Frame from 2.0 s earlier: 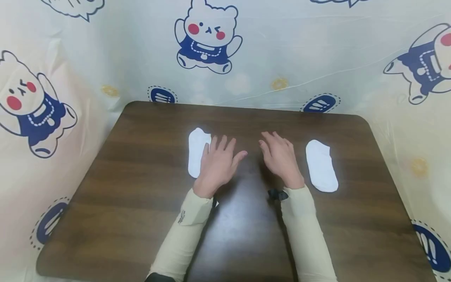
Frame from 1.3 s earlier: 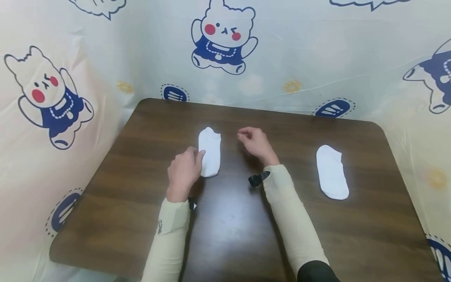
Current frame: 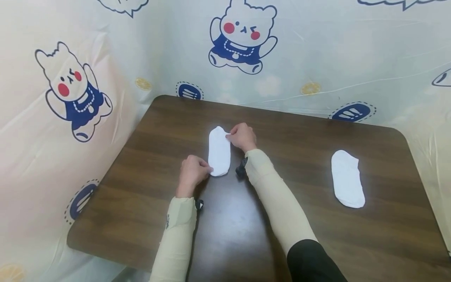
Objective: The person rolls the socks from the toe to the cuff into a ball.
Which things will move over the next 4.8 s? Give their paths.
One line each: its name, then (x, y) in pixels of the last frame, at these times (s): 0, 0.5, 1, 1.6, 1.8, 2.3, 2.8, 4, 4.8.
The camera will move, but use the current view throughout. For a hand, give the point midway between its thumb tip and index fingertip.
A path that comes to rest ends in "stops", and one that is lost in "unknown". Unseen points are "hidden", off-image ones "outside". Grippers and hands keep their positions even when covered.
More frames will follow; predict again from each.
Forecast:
white ankle sock: (219, 151) (222, 150) (231, 149) (267, 153) (270, 156) stops
left hand: (204, 171) (204, 168) (213, 167) (251, 171) (255, 173) (254, 176) (258, 170) (334, 194) (339, 194)
right hand: (222, 136) (225, 132) (233, 130) (270, 134) (274, 137) (273, 142) (278, 139) (362, 158) (356, 157)

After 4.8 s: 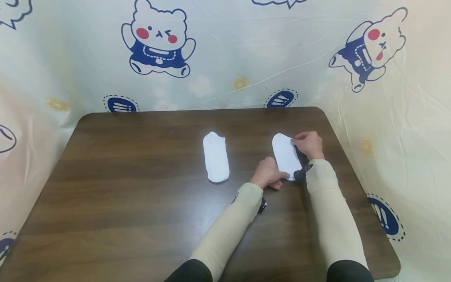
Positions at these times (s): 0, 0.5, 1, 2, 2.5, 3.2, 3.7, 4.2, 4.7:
white ankle sock: (286, 156) (285, 156) (286, 156) (288, 155) (268, 154) (212, 154) stops
left hand: (278, 176) (277, 173) (274, 172) (277, 173) (257, 172) (198, 175) (198, 175) (197, 177) (197, 179)
right hand: (288, 140) (287, 141) (289, 139) (290, 136) (268, 133) (211, 130) (212, 132) (214, 137) (213, 137)

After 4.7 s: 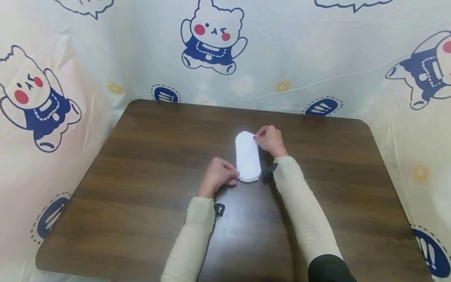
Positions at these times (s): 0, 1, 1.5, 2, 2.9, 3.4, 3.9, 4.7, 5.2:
left hand: (231, 176) (231, 164) (239, 170) (239, 179) (240, 174) (238, 168) stops
right hand: (250, 137) (257, 133) (254, 164) (250, 179) (250, 176) (250, 170) (250, 169) (251, 173) (251, 169)

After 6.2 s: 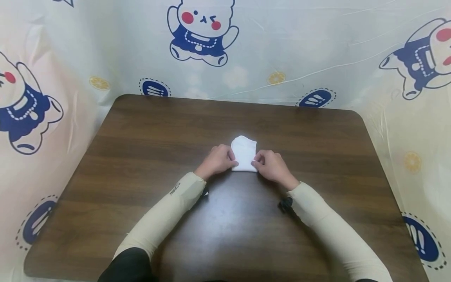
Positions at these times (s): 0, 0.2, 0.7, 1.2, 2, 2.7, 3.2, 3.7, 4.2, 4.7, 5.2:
white ankle sock: (244, 154) (244, 154) (244, 154) (244, 154) (246, 157) (246, 158) (247, 158) (247, 157) (248, 161) stops

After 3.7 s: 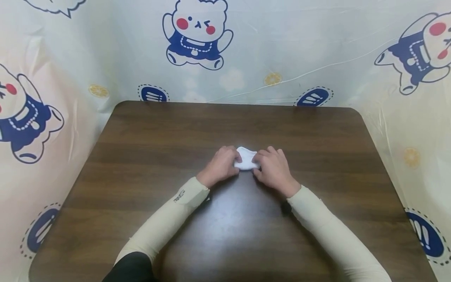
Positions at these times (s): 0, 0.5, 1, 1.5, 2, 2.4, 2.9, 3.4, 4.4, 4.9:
white ankle sock: (246, 159) (247, 163) (246, 164) (246, 164) (246, 164) (246, 163) (247, 161) (249, 165) (257, 151) (257, 149)
white ankle sock: (246, 158) (247, 162) (246, 164) (246, 164) (246, 164) (246, 163) (247, 161) (249, 165) (257, 151) (257, 149)
left hand: (232, 165) (234, 162) (231, 158) (235, 165) (235, 165) (235, 163) (236, 162) (238, 163) (248, 156) (248, 149)
right hand: (247, 165) (248, 163) (248, 162) (245, 167) (245, 166) (247, 165) (247, 162) (248, 160) (253, 150) (252, 148)

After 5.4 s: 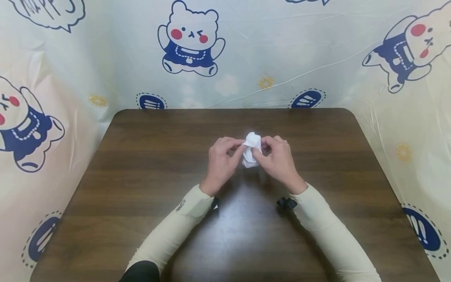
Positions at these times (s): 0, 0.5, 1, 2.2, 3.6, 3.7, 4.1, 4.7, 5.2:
white ankle sock: (252, 150) (254, 153) (251, 166) (245, 167) (255, 154) (257, 151) (259, 143) (255, 139) (255, 141)
white ankle sock: (252, 150) (254, 153) (251, 166) (245, 167) (255, 154) (257, 151) (259, 143) (255, 139) (255, 141)
left hand: (239, 144) (240, 145) (244, 150) (240, 156) (237, 159) (237, 158) (237, 153) (238, 152) (230, 148)
right hand: (249, 148) (251, 149) (249, 164) (242, 160) (253, 152) (254, 149) (256, 142) stops

